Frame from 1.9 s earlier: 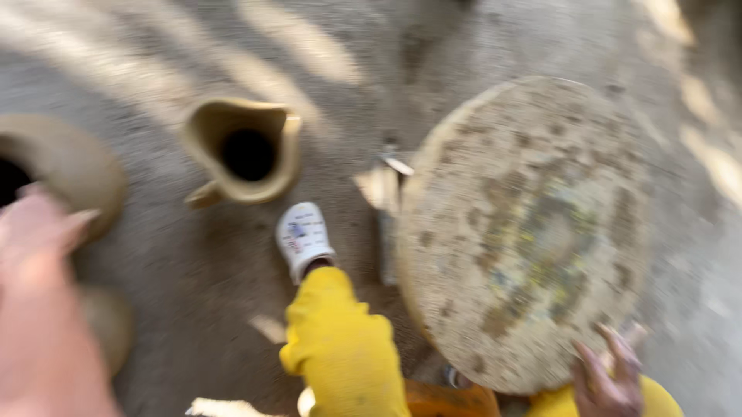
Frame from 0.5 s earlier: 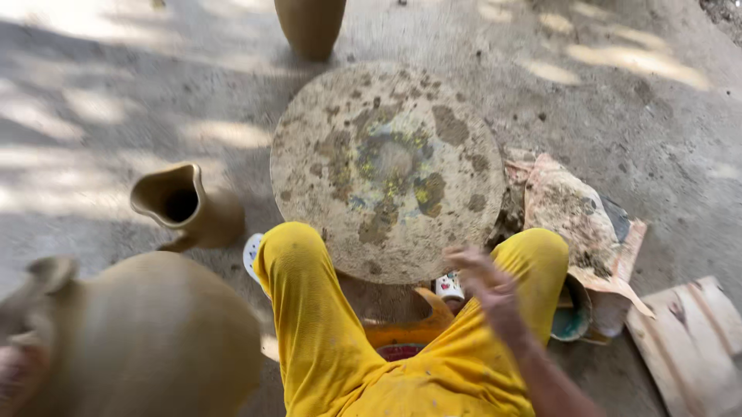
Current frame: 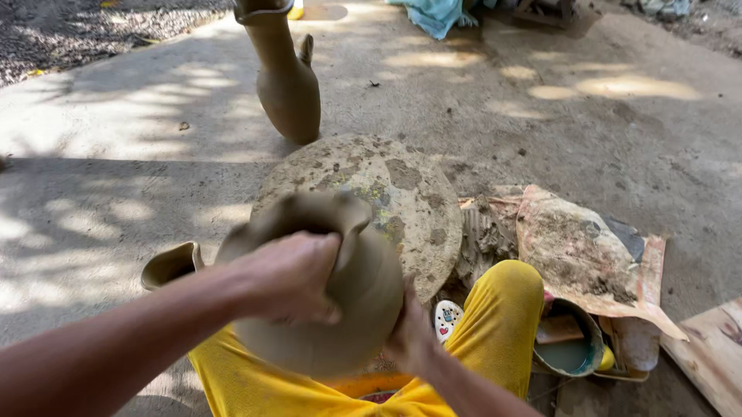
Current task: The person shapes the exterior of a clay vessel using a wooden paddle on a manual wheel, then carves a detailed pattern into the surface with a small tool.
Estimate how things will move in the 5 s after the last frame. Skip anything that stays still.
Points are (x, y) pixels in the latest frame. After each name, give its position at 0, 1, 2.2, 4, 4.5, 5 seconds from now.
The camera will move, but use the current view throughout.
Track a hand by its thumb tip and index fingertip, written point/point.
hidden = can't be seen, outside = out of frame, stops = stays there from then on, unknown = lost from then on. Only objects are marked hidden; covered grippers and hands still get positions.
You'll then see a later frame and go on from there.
round clay vase with wavy rim: (325, 284) (357, 192) (343, 200) stops
left hand: (335, 318)/(321, 278) (375, 234)/(376, 191) (241, 266)/(229, 252) unknown
right hand: (407, 274)/(369, 272) (412, 212)/(394, 206) (448, 209)/(456, 201) (657, 332)/(671, 328) outside outside

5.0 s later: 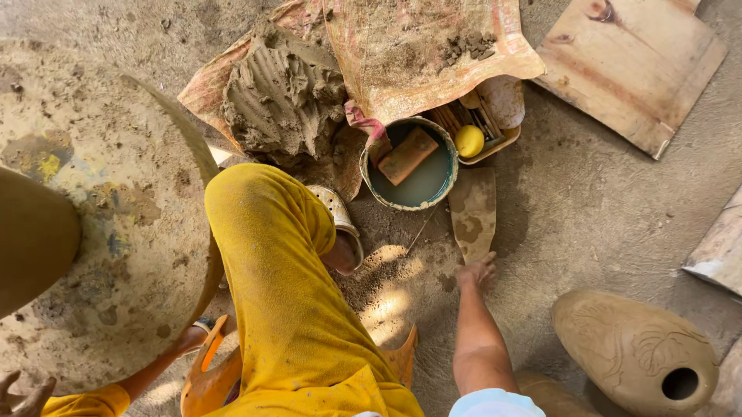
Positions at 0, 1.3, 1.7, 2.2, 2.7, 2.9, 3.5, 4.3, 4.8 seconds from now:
wooden paddle: (473, 217) outside outside outside (219, 141) (215, 176) (174, 170) (132, 191) (132, 196)
round pottery wheel: (81, 214) (73, 250) (35, 270) (48, 260) (48, 257) (43, 262) (62, 250) (39, 260) (30, 261)
left hand: (80, 381)/(33, 370) (91, 356)/(80, 345) (103, 351)/(88, 332) (88, 359)/(74, 341) (68, 369)/(58, 352) (70, 373)/(61, 353) (105, 358)/(41, 329) (102, 376)/(88, 348) (73, 376)/(54, 357)
right hand: (453, 266)/(499, 253) (29, 375)/(0, 244) outside (29, 314)/outside (195, 170)/(220, 159) (194, 177)/(213, 167) (161, 223)/(177, 214) (140, 265)/(137, 258) (143, 275)/(125, 234)

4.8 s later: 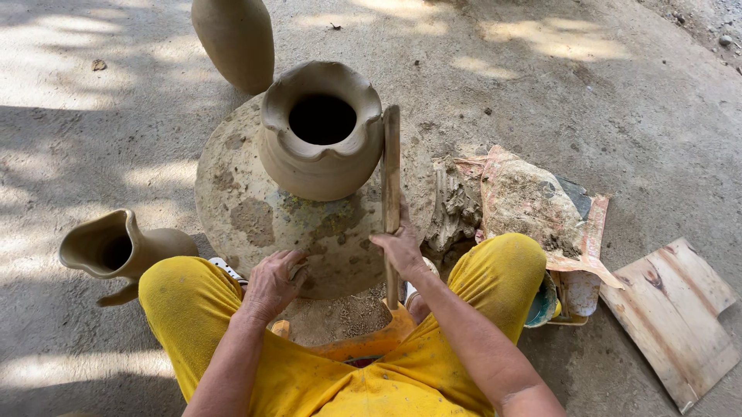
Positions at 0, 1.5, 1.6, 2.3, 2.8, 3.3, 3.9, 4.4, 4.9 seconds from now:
wooden paddle: (392, 197) (389, 205) (406, 189) (408, 187) (389, 201) (388, 207) (402, 199) (387, 201) (421, 185)
left hand: (304, 273)/(304, 255) (321, 220)/(271, 170) (326, 224)/(276, 173) (341, 229)/(285, 183) (330, 224)/(278, 179) (333, 222)/(272, 186) (331, 227)/(270, 191) (343, 235)/(287, 194) (337, 231)/(279, 198)
right hand: (375, 238)/(380, 212) (374, 241)/(388, 202) (379, 230)/(391, 200) (376, 230)/(418, 188) (375, 240)/(395, 195) (373, 242)/(386, 215) (375, 233)/(378, 227) (380, 244)/(397, 200) (386, 227)/(424, 191)

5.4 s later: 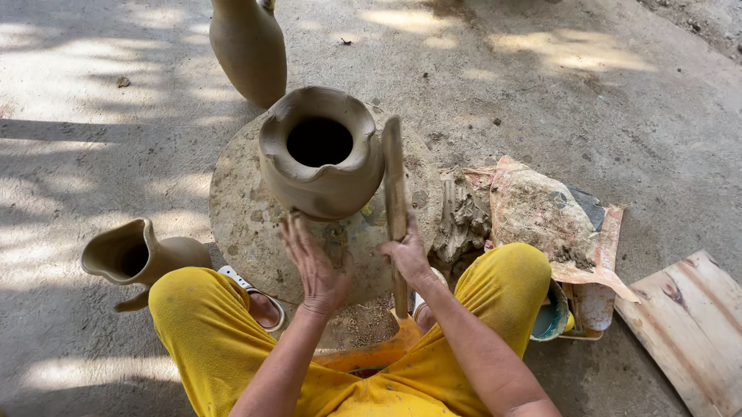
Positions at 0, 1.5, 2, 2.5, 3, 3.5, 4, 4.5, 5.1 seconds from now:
wooden paddle: (397, 208) (420, 200) (399, 210) (397, 218) (399, 210) (411, 200) (403, 204) (394, 217) (404, 209)
left hand: (345, 249)/(295, 213) (345, 237)/(290, 202) (357, 253)/(302, 213) (353, 247)/(298, 209) (356, 253)/(310, 212) (364, 255)/(322, 207) (363, 250)/(315, 202) (381, 257)/(339, 204) (377, 253)/(327, 201)
right hand: (383, 251)/(406, 205) (386, 241)/(430, 200) (382, 245)/(400, 206) (377, 256)/(379, 247) (382, 243)/(399, 210) (390, 241)/(419, 198) (386, 244)/(409, 203) (379, 250)/(389, 231) (382, 243)/(404, 216)

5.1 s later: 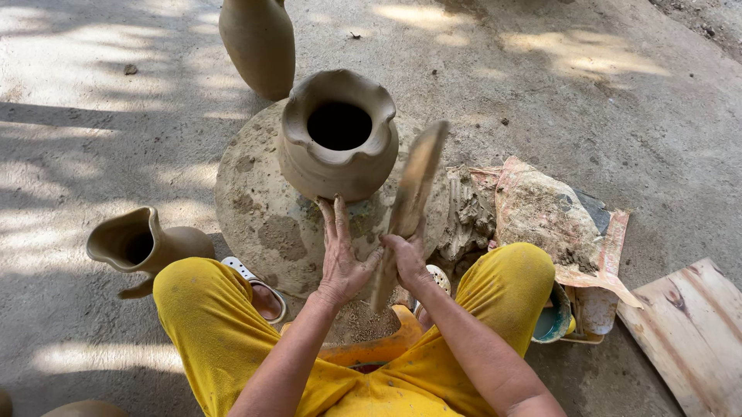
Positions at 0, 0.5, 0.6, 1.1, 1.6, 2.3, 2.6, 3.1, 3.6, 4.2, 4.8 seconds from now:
round clay vase with wavy rim: (339, 137) (340, 135) (335, 139) (334, 138) (328, 138) (328, 141) (326, 142) (328, 145) stops
wooden paddle: (409, 206) (397, 214) (393, 216) (412, 205) (388, 217) (396, 214) (392, 215) (401, 209) (393, 212) (404, 201) (402, 204)
left hand: (383, 249)/(335, 195) (387, 263)/(346, 202) (387, 263)/(349, 203) (334, 218)/(290, 190) (370, 236)/(330, 200) (365, 231)/(320, 200) (347, 221)/(299, 194) (359, 243)/(318, 205) (277, 229)/(242, 217) (288, 231)/(256, 216) (296, 232)/(268, 214)
right hand: (386, 239)/(409, 214) (375, 249)/(391, 217) (379, 243)/(384, 230) (385, 235)/(387, 225) (377, 251)/(400, 224) (382, 244)/(411, 208) (378, 251)/(392, 218) (384, 239)/(400, 211) (375, 246)/(379, 237) (382, 237)/(382, 229) (382, 237)/(385, 223)

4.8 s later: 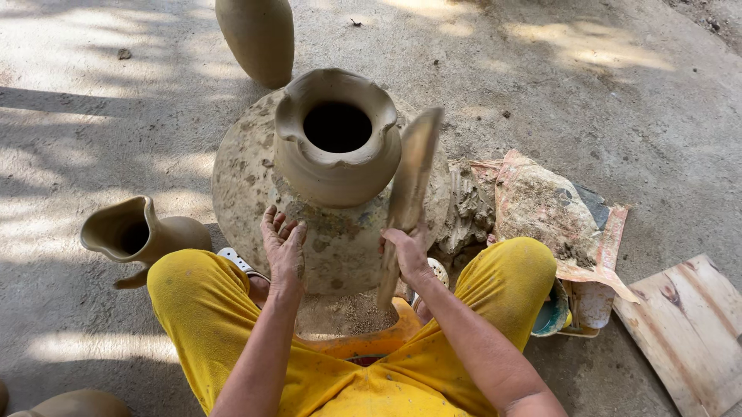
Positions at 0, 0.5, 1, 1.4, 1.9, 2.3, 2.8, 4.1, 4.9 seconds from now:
wooden paddle: (408, 199) (403, 202) (414, 198) (400, 215) (408, 207) (394, 217) (397, 215) (444, 198) (435, 193)
left hand: (301, 225)/(272, 207) (303, 225)/(277, 206) (304, 227)/(279, 209) (318, 220)/(276, 188) (332, 222)/(283, 181) (354, 238)/(303, 185) (332, 222)/(278, 192) (382, 296)/(359, 249) (355, 238)/(337, 187)
right hand: (387, 233)/(390, 218) (381, 240)/(402, 203) (388, 234)/(420, 202) (376, 248)/(377, 242) (382, 241)/(412, 208) (361, 241)/(374, 224) (379, 240)/(390, 217) (426, 210)/(429, 201) (417, 209)/(429, 195)

